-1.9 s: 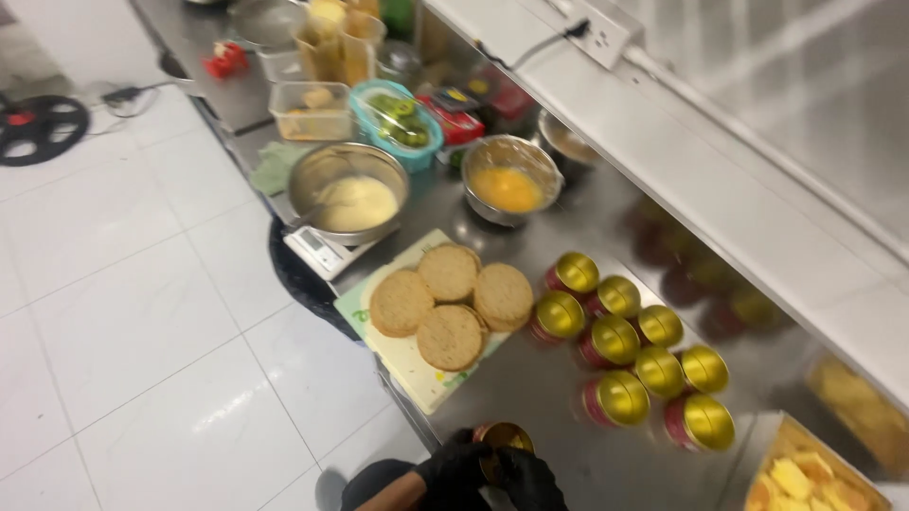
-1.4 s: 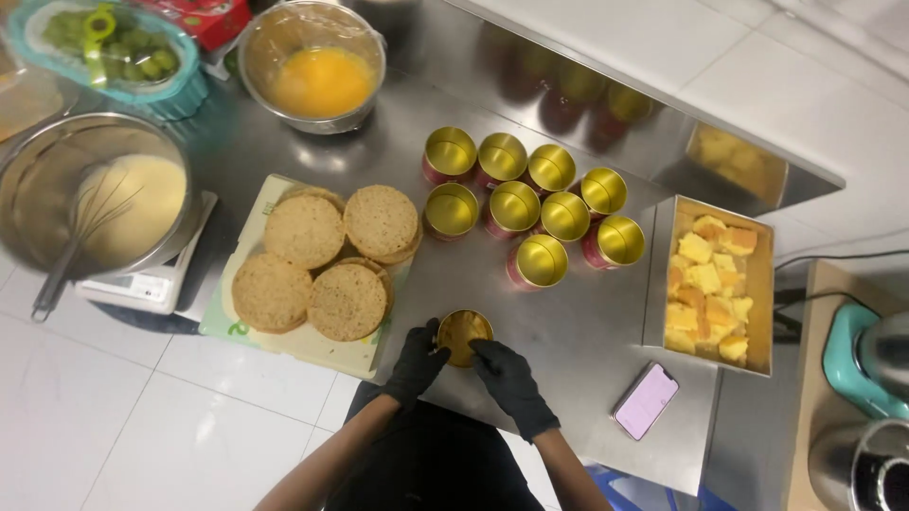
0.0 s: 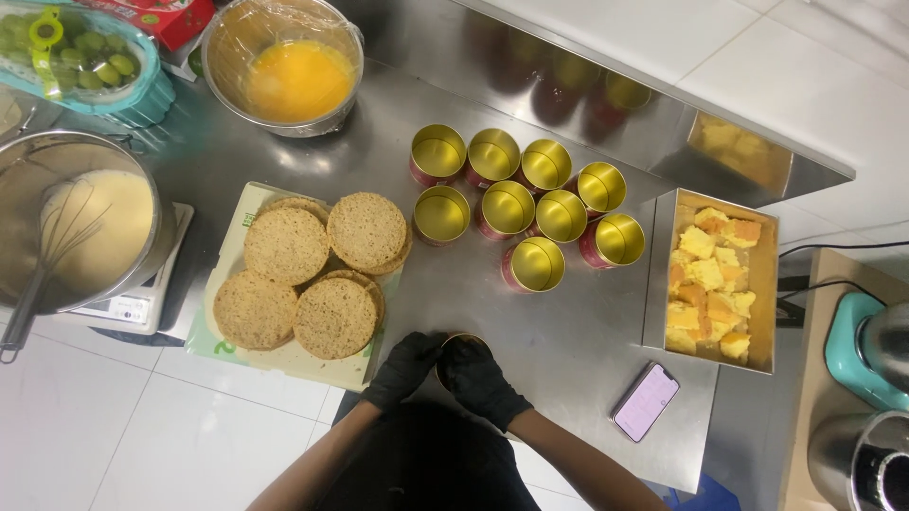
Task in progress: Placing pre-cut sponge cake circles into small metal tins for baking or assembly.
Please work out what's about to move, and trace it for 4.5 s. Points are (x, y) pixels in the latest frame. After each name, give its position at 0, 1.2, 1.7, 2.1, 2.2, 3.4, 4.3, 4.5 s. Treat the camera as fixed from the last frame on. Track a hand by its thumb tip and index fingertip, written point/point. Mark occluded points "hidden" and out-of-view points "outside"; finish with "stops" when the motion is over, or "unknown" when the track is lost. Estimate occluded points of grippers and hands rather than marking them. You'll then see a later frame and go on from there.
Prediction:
red tin with gold interior: (463, 358) (470, 347) (466, 371) (461, 374) (463, 375) (502, 348) (482, 357) (486, 353)
left hand: (436, 354)/(445, 341) (445, 352)/(445, 330) (459, 347)/(476, 330) (464, 347)/(478, 341) (469, 348)/(477, 340) (465, 326)/(474, 306) (454, 334)/(452, 316) (464, 355)/(460, 330)
right hand: (445, 376)/(442, 358) (450, 362)/(448, 349) (446, 372)/(449, 365) (453, 372)/(445, 370) (455, 363)/(454, 359) (465, 337)/(463, 336) (493, 358)/(479, 342) (498, 364)/(478, 353)

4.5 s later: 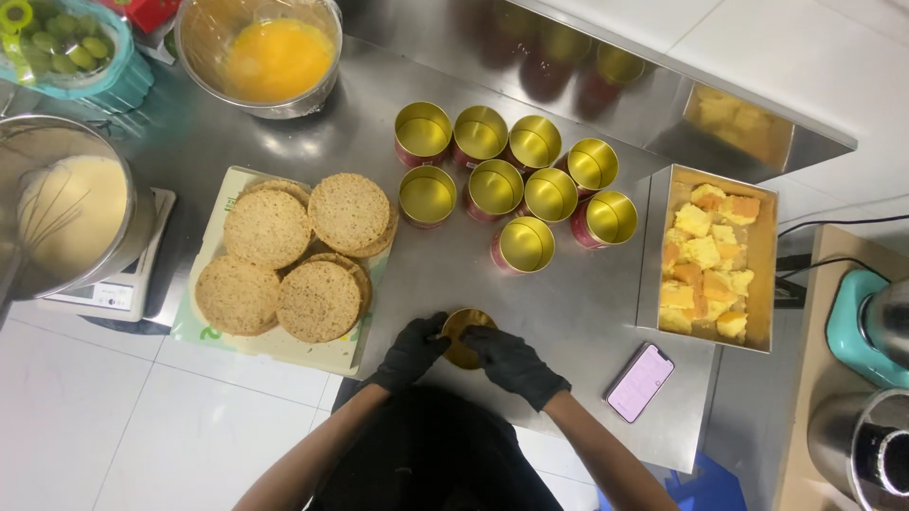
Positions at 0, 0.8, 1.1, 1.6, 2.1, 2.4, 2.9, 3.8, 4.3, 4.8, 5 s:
red tin with gold interior: (467, 338) (453, 314) (422, 279) stops
red tin with gold interior: (524, 246) (524, 246) (526, 245) (470, 329) (468, 330) (467, 330) (467, 329) (466, 317) (468, 313) (475, 323) (484, 336)
round sponge cake slice: (466, 338) (435, 297) (423, 281) stops
round sponge cake slice: (318, 301) (318, 301) (318, 301) (318, 304) (471, 324) (483, 320) (470, 327) (468, 315) (467, 304) (475, 315) (484, 327)
left hand: (449, 342)/(445, 318) (441, 304)/(445, 283) (415, 279)/(413, 256) (329, 351)/(324, 322) (434, 325)/(438, 297) (441, 325)/(458, 305) (451, 366)/(460, 328) (457, 343)/(461, 319) (451, 329)/(448, 323) (461, 344)/(461, 337) (455, 347)/(448, 337)
right hand: (483, 350)/(463, 340) (447, 332)/(446, 322) (517, 285)/(514, 264) (457, 369)/(455, 341) (495, 326)/(497, 292) (509, 330)/(506, 305) (492, 336)/(494, 295) (482, 350)/(486, 310) (484, 328)/(482, 315) (473, 347)/(478, 339) (468, 355)/(470, 353)

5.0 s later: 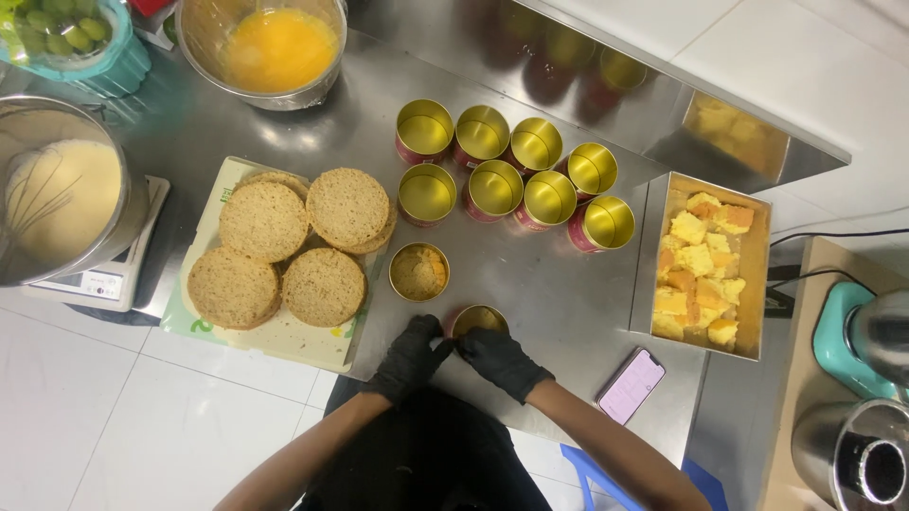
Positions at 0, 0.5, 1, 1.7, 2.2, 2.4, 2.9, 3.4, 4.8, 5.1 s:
red tin with gold interior: (479, 331) (477, 341) (477, 339) (472, 349) (480, 337) (482, 328) (480, 336) (481, 330) (475, 337) (476, 340)
left hand: (449, 341)/(443, 332) (451, 333)/(456, 325) (456, 324)/(461, 321) (445, 340)/(455, 326) (459, 319)/(469, 308) (455, 329)/(465, 301) (452, 318)/(470, 306) (454, 335)/(459, 306) (450, 322)/(466, 305) (455, 328)/(462, 305)
right hand: (462, 350)/(464, 349) (458, 358)/(453, 339) (466, 359)/(457, 332) (450, 362)/(442, 348) (475, 362)/(462, 351) (464, 349)/(464, 337) (459, 340)/(457, 331) (477, 351)/(456, 342) (479, 360)/(449, 351) (491, 371)/(469, 368)

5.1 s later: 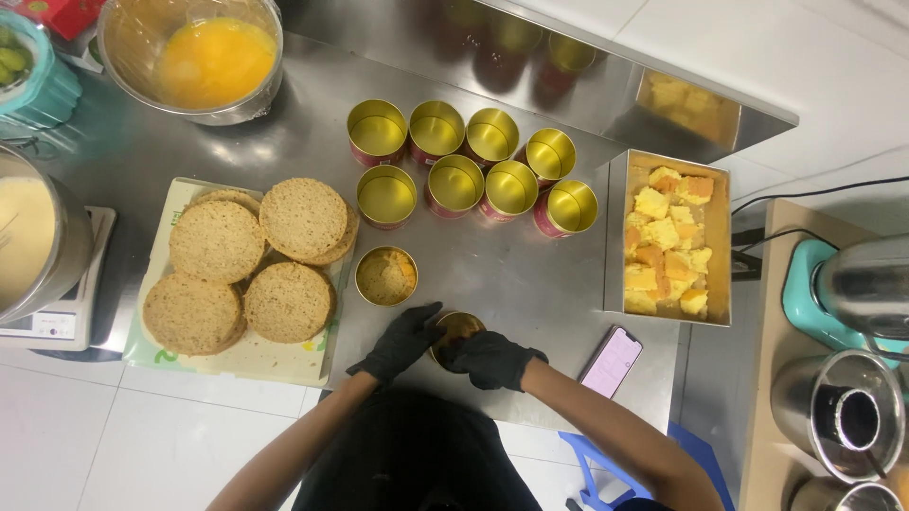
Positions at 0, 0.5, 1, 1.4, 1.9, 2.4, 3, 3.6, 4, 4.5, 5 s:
red tin with gold interior: (457, 341) (461, 353) (474, 352) (526, 272) (531, 248) stops
red tin with gold interior: (386, 196) (386, 196) (386, 196) (386, 196) (400, 213) (437, 344) (434, 339) (441, 342) (442, 354) (444, 363) (442, 348)
round sponge cake slice: (457, 334) (459, 352) (478, 343) (526, 269) (531, 248) stops
round sponge cake slice: (288, 302) (288, 302) (288, 302) (288, 302) (288, 302) (295, 314) (310, 322) (452, 324) (443, 344) (445, 359) (443, 333)
left hand: (437, 330)/(442, 306) (446, 339)/(453, 320) (463, 336)/(468, 319) (395, 338)/(401, 308) (389, 354)/(386, 314) (336, 336)/(254, 288) (307, 319)/(290, 302) (424, 334)/(421, 305) (425, 353)/(424, 322) (431, 353)/(430, 344) (443, 352)/(441, 337)
right hand: (477, 369)/(455, 369) (462, 401)/(458, 387) (460, 383)/(447, 360) (508, 300)/(508, 290) (416, 249)/(413, 238) (459, 378)/(452, 367) (415, 370)/(411, 345) (474, 332)/(483, 307) (461, 349)/(472, 324) (464, 363)/(468, 349) (446, 366)/(456, 334)

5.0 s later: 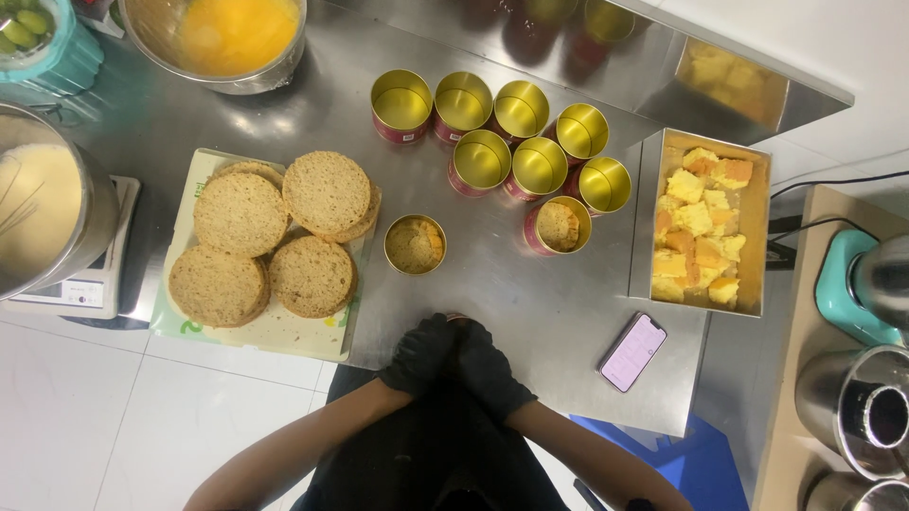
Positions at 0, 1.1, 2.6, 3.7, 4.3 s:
left hand: (455, 342)/(454, 326) (454, 327)/(451, 302) (448, 317)/(457, 297) (451, 316)/(461, 309) (462, 324)/(468, 320)
right hand: (458, 356)/(468, 324) (451, 348)/(461, 314) (456, 348)/(443, 322) (446, 352)/(443, 329) (431, 356)/(425, 343)

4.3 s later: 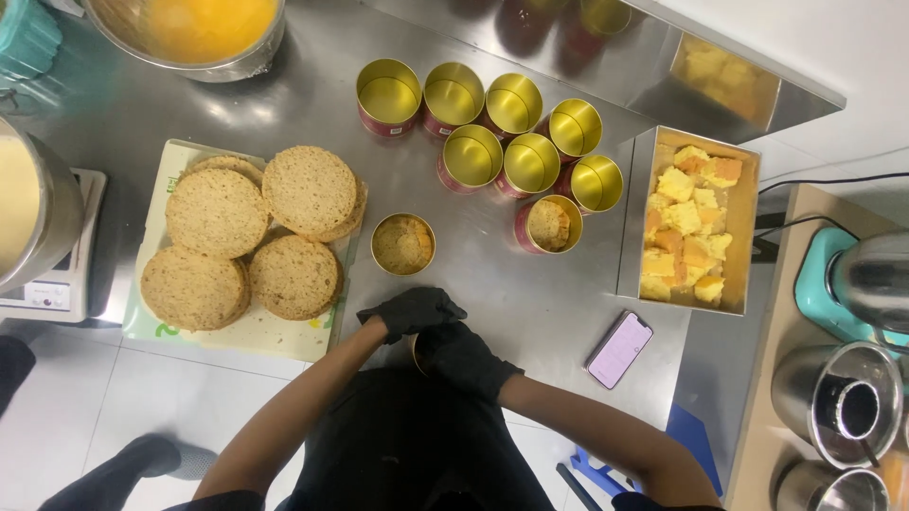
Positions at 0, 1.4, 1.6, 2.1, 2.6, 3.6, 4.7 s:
red tin with gold interior: (439, 349) (435, 330) (439, 327) (436, 312) (441, 304) (446, 322) (468, 236)
red tin with gold interior: (470, 158) (470, 158) (470, 158) (470, 158) (470, 158) (470, 158) (397, 323)
round sponge cake slice: hidden hidden hidden hidden hidden (446, 322) (467, 236)
left hand: (454, 321)/(460, 317) (410, 327)/(414, 306) (413, 323)/(414, 310) (412, 312)/(419, 303) (416, 301)/(414, 290) (423, 325)/(424, 332) (322, 315)/(298, 278)
right hand: (424, 354)/(417, 341) (429, 350)/(423, 336) (428, 342)/(422, 325) (441, 339)/(431, 319) (442, 317)/(433, 288) (461, 269)/(462, 263) (423, 357)/(420, 341)

